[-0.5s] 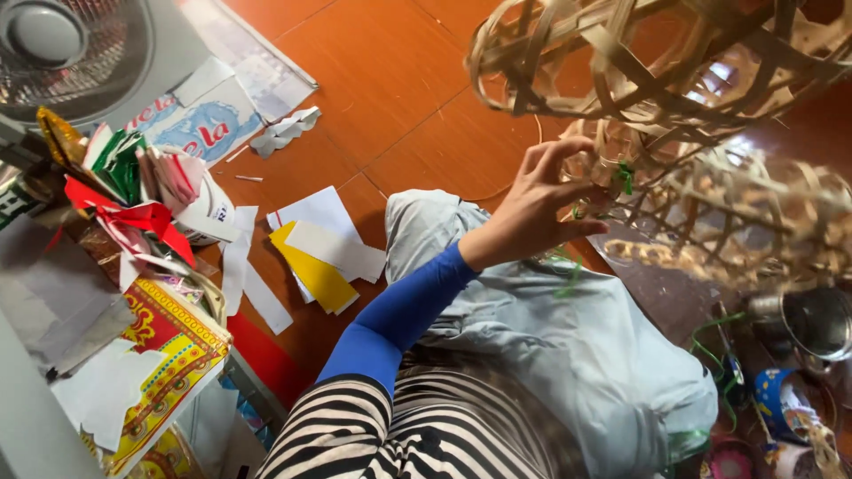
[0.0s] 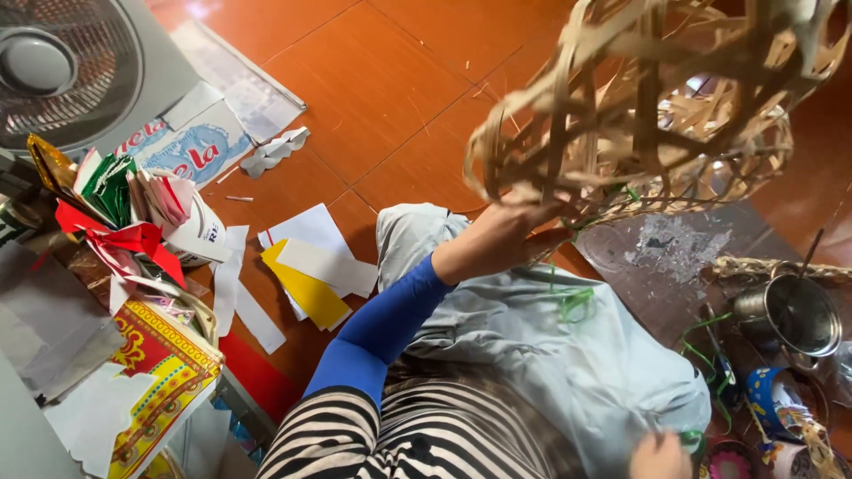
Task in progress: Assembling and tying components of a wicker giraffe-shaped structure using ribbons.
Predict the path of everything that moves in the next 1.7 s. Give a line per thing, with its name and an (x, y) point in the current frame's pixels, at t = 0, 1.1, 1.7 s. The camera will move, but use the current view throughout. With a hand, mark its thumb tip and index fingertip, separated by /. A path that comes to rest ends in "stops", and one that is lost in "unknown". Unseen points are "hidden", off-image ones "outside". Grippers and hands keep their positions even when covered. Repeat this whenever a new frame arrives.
wicker giraffe-shaped frame: (666, 126) (572, 58) (526, 147)
left hand: (566, 238)/(570, 216) (476, 245)/(478, 229) (475, 298)/(474, 294)
right hand: (629, 421)/(646, 410) (588, 251)/(605, 253) (539, 282)/(543, 267)

